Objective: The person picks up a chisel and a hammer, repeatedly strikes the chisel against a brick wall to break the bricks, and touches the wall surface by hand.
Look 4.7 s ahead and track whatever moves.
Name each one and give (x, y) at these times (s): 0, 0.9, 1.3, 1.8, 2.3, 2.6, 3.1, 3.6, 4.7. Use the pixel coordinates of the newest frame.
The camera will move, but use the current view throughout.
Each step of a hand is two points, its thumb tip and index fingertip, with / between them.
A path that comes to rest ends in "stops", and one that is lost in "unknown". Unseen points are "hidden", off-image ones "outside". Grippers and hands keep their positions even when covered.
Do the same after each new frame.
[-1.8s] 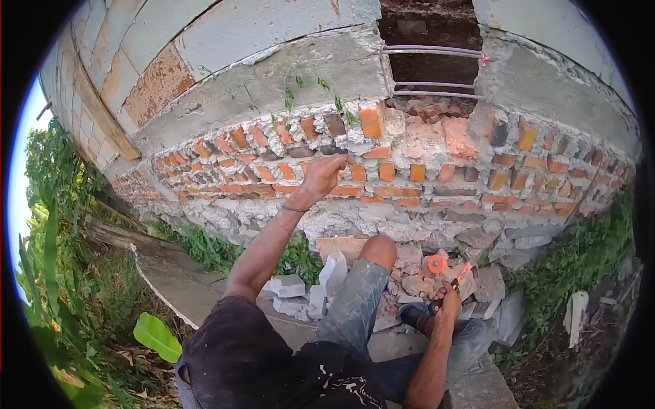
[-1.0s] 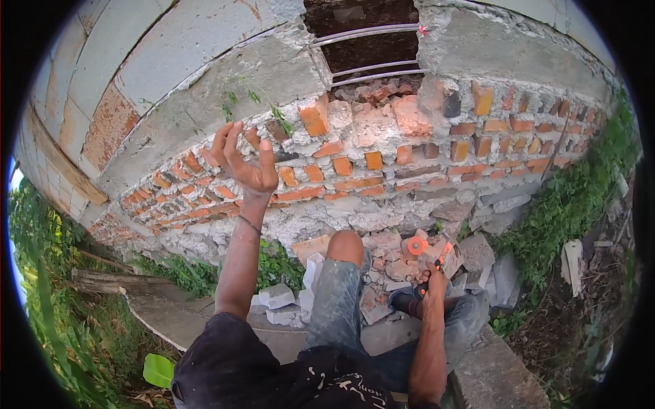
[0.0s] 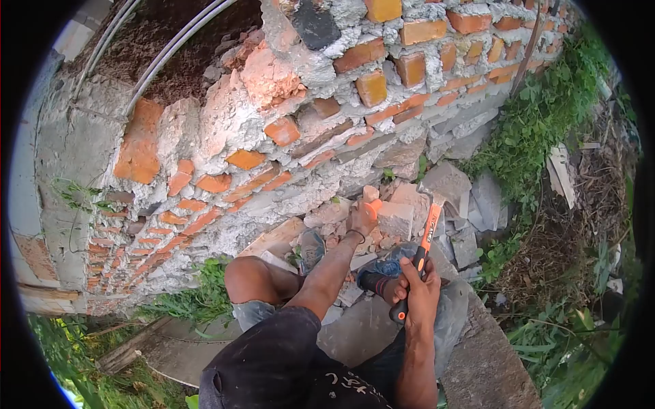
orange and black claw hammer: (425, 245) (400, 268) (403, 273) (425, 293) (460, 356) (476, 366) (401, 289) (408, 270) (512, 380)
chisel with orange hand guard: (372, 210) (283, 275) (344, 218) (345, 197) (352, 190) (340, 185) (352, 178) (364, 181) (374, 165)
left hand: (375, 223)/(363, 199) (322, 260)/(303, 238) (372, 238)/(390, 207) (363, 225)/(370, 198) (387, 206)/(394, 177) (382, 211)/(395, 175) (386, 207)/(401, 174) (401, 197)/(415, 170) (399, 174)/(395, 160)
right hand: (406, 257)/(413, 262) (386, 270)/(393, 278) (384, 279)/(390, 282) (403, 300)/(405, 300) (435, 354)/(420, 349) (455, 355)/(422, 361) (415, 295)/(385, 310) (382, 273)/(381, 300) (518, 335)/(490, 345)

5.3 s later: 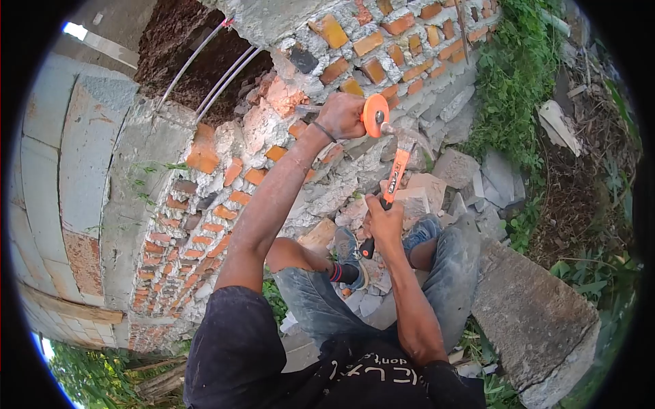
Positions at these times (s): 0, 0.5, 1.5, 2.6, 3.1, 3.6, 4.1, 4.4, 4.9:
orange and black claw hammer: (392, 187) (406, 183) (517, 208) (453, 195) (382, 174) (387, 167) (390, 171) (496, 224) (480, 195)
left hand: (373, 123)/(370, 112) (368, 119)/(370, 111) (361, 119)/(365, 109) (359, 113)/(367, 103) stops
right hand: (368, 196)/(372, 208) (385, 188)/(384, 199) (520, 213)/(497, 199) (443, 181)/(423, 183) (416, 177)/(399, 190) (446, 185)/(426, 191) (414, 184)/(401, 200) (490, 204)/(466, 194) (473, 190)/(469, 206)

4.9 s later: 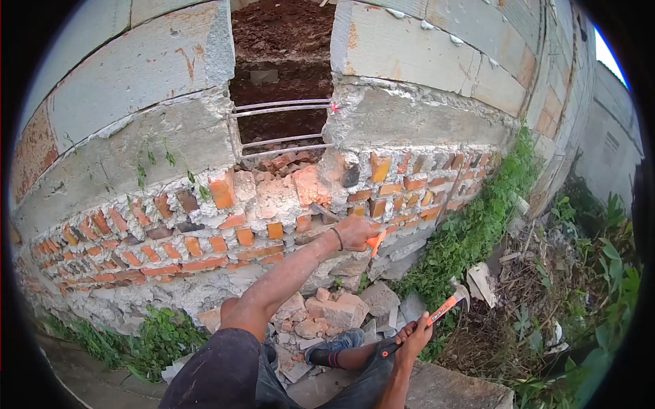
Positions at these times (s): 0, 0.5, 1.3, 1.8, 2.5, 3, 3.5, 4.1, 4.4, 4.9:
orange and black claw hammer: (432, 318) (407, 276) (396, 261) (398, 261) (397, 261) (399, 260) (401, 271) (401, 305) (400, 309) (384, 309)
chisel with orange hand guard: (355, 231) (355, 232) (357, 230) (357, 230) (357, 230) (357, 230) (357, 230) (356, 233) (346, 244) (337, 246)
right hand: (429, 314)/(421, 324) (395, 272)/(396, 280) (385, 254)/(390, 264) (383, 254)/(389, 262) (384, 254)/(389, 262) (385, 253)/(391, 262) (392, 266)/(393, 274) (391, 304)/(390, 310) (390, 309)/(389, 316) (373, 311)/(373, 319)

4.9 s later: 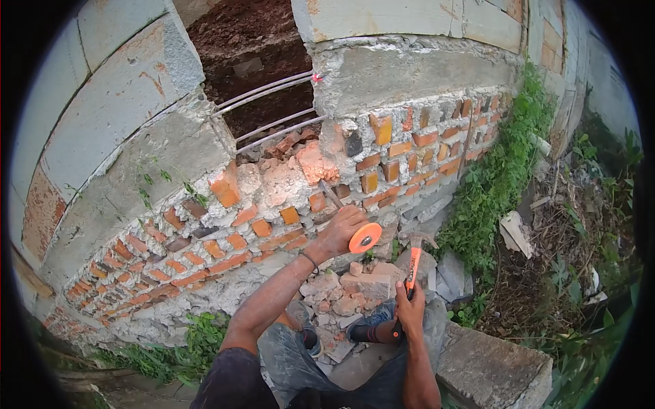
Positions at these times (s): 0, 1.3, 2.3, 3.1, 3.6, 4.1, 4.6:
orange and black claw hammer: (411, 279) (408, 282) (378, 283) (388, 284) (420, 317) (426, 350) (399, 314)
left hand: (367, 239)/(370, 226) (365, 236)/(368, 226) (354, 231)/(352, 219) (354, 234)/(350, 224) (357, 227)/(357, 216) stops
right hand: (400, 283)/(402, 291) (394, 288)/(399, 294) (367, 280)/(369, 294) (380, 280)/(378, 297) (395, 286)/(393, 305) (397, 293)/(391, 290) (381, 283)/(380, 291)

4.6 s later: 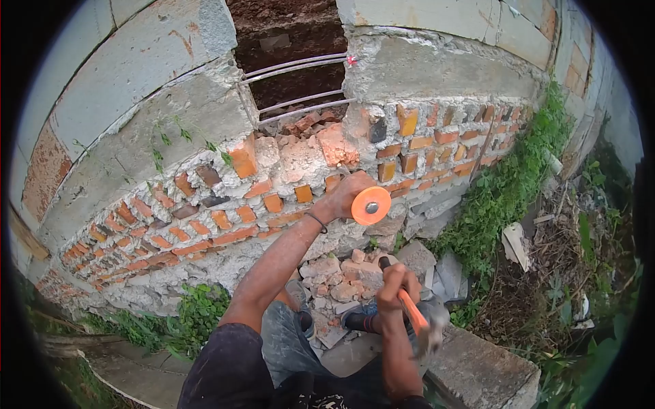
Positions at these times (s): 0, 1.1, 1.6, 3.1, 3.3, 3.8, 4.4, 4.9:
orange and black claw hammer: (407, 305) (414, 316) (423, 302) (416, 61) (364, 105) (396, 87) (437, 63) (369, 111)
chisel with orange hand guard: (362, 196) (362, 196) (362, 215) (330, 106) (332, 109) (330, 107) (334, 108) (337, 108)
left hand: (376, 214)/(377, 197) (374, 213)/(379, 196) (363, 232)/(368, 227) (346, 104)/(346, 99) (349, 105)/(347, 99) (349, 108)/(346, 98) (351, 109)/(348, 102) (354, 109)/(352, 101)
right hand: (394, 272)/(391, 280) (390, 281)/(387, 284) (402, 274)/(401, 292) (403, 102)/(416, 73) (383, 117)/(390, 91) (404, 103)/(410, 83) (410, 95)/(416, 70) (382, 113)/(393, 84)

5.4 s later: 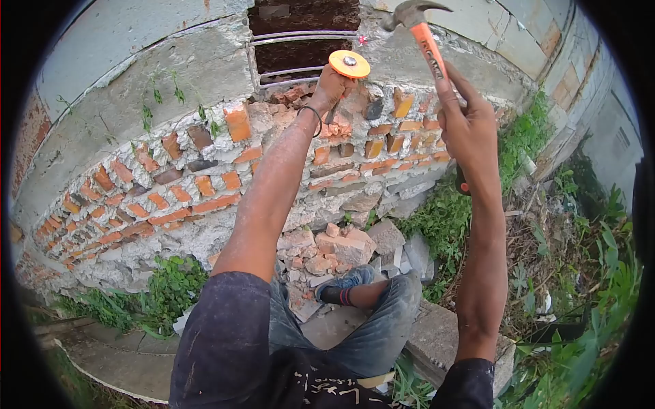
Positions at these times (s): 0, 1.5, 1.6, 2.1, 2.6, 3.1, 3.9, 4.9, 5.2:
orange and black claw hammer: (440, 77) (434, 227) (432, 233) (416, 250) (411, 252) (404, 253) (392, 263) (371, 326) (379, 303)
chisel with orange hand guard: (341, 82) (376, 163) (375, 161) (368, 155) (353, 172) (302, 177) (289, 174) (275, 176) (278, 177)
left hand: (353, 85)/(354, 77) (393, 176)/(395, 163) (392, 174)/(392, 161) (382, 164)/(377, 152) (365, 186)/(366, 171) (310, 193)/(316, 176) (304, 186)/(303, 170) (290, 187)/(288, 172) (291, 187)/(288, 171)
right hand: (444, 82)/(447, 64) (431, 233)/(436, 220) (428, 239)/(433, 227) (414, 256)/(416, 247) (408, 255)/(413, 245) (396, 261)/(402, 258) (379, 276)/(378, 263) (320, 264)/(337, 279) (336, 260)/(341, 276)

